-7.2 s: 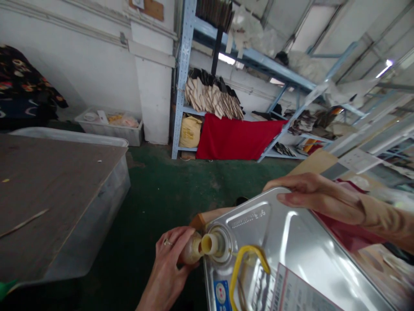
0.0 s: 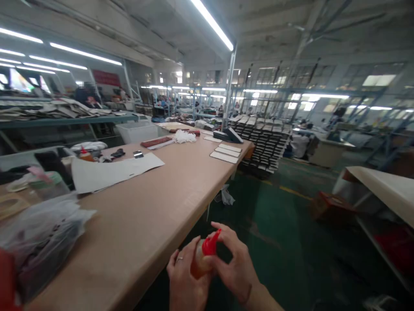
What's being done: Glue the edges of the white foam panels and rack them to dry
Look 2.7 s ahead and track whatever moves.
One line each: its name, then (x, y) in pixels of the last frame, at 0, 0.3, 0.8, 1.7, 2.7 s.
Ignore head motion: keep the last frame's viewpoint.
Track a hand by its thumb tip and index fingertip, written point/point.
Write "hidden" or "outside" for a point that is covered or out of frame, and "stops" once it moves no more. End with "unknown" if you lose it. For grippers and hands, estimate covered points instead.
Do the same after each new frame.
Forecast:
plastic glue squeeze bottle: (201, 261) (232, 234) (244, 188) (284, 160) (268, 146)
red nozzle cap: (210, 244) (235, 220) (248, 178) (282, 157) (266, 143)
left hand: (210, 265)/(201, 243) (241, 236)/(230, 216) (248, 189)/(244, 181) (287, 159)/(281, 158) (270, 145)/(265, 145)
right hand: (204, 259)/(207, 245) (246, 222)/(244, 199) (247, 176)/(246, 173) (303, 142)/(297, 139) (281, 134)/(280, 131)

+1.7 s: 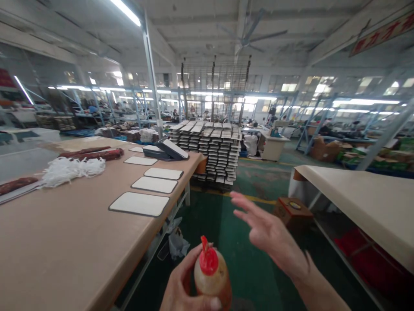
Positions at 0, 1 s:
plastic glue squeeze bottle: (212, 281) (205, 174)
red nozzle cap: (208, 257) (203, 169)
left hand: (215, 307)/(211, 249) (208, 172)/(203, 170)
right hand: (252, 233)/(237, 200) (220, 153)/(219, 147)

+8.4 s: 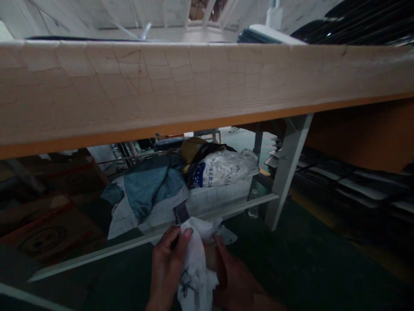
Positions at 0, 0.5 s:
red nozzle cap: (201, 243) (193, 229)
white wiping rag: (195, 266) (184, 251)
left hand: (190, 230)/(189, 240) (174, 218)/(174, 222)
right hand: (208, 299)/(211, 234) (209, 241)/(198, 238)

